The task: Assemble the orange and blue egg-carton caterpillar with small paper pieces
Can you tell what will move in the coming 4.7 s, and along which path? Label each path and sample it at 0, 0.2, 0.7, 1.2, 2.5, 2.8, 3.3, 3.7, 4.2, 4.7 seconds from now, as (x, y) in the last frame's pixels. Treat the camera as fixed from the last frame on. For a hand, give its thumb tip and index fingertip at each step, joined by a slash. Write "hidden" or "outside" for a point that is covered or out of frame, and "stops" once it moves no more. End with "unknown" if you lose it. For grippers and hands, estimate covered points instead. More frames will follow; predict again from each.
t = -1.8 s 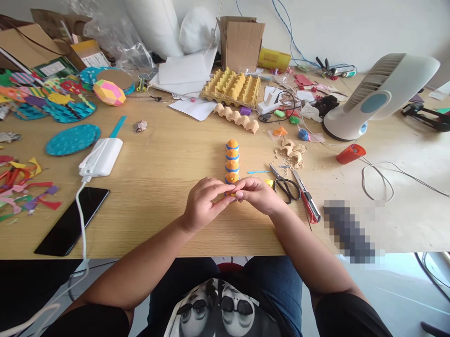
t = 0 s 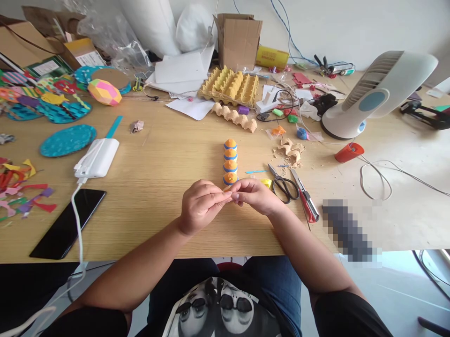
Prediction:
tiny paper piece: hidden (232, 193) (223, 184) (220, 185) (221, 185) (226, 186) (227, 187) (227, 186) (231, 189) (231, 188)
left hand: (229, 197)/(232, 196) (229, 197)/(233, 196) (222, 184)/(221, 187) (218, 180)/(218, 194) (221, 181)/(220, 194) (225, 183)/(222, 194) (226, 184)/(222, 197) (224, 184)/(225, 194) (230, 191)/(227, 190) (229, 190)/(227, 192)
right hand: (231, 195)/(231, 197) (231, 196)/(232, 197) (238, 180)/(241, 186) (240, 176)/(238, 187) (247, 170)/(248, 182) (230, 191)/(232, 189) (224, 197)/(227, 193) (227, 192)/(231, 191) (232, 189)/(234, 189) (231, 190)/(233, 189)

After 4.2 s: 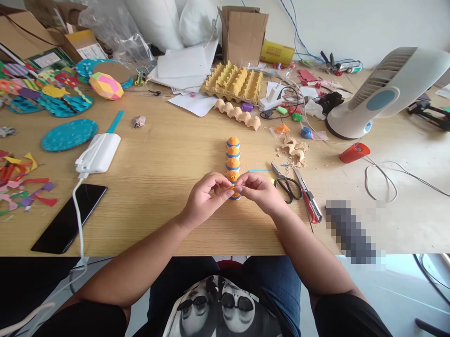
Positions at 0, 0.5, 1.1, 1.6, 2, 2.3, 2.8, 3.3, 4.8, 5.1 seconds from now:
left hand: (233, 190)/(229, 189) (232, 188)/(230, 190) (227, 181)/(228, 177) (229, 181)/(228, 176) (230, 181)/(229, 177) (230, 181)/(229, 178) (231, 180)/(229, 178) (231, 180)/(228, 178) (230, 179)/(229, 178) (227, 181)/(232, 180)

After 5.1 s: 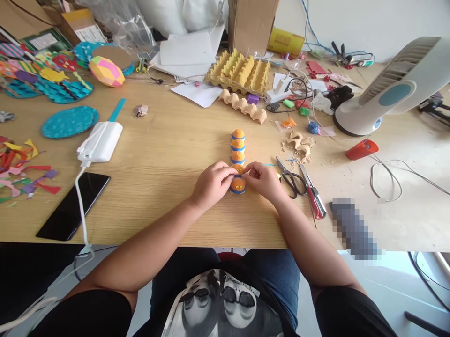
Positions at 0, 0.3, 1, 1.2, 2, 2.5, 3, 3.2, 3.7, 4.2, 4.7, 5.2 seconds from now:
right hand: (242, 176)/(244, 175) (242, 176)/(244, 175) (242, 174)/(244, 175) (242, 174)/(244, 175) (242, 177)/(244, 177) (242, 177)/(242, 177) (242, 177)/(242, 178) (241, 177)/(242, 178) (238, 177)/(241, 178) (242, 177)/(245, 174) (264, 167)/(265, 166) (272, 165)/(269, 164)

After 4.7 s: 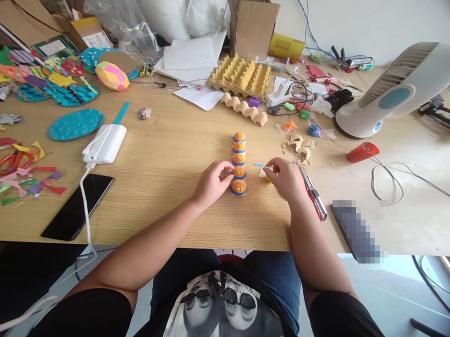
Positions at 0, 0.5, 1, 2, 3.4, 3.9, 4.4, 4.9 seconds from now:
thin blue craft stick tool: (264, 166) (264, 166) (266, 164) (244, 178) (261, 171) stops
left hand: (232, 175)/(234, 171) (230, 175)/(232, 170) (231, 172)/(232, 170) (238, 177)/(240, 181) (230, 172)/(233, 162) (233, 175)/(238, 164) stops
right hand: (265, 169)/(266, 168) (272, 167)/(269, 166) (274, 168)/(272, 169) (271, 167)/(269, 163) (248, 171)/(252, 181) (245, 173)/(251, 183) (246, 171)/(251, 181) (246, 170)/(251, 180)

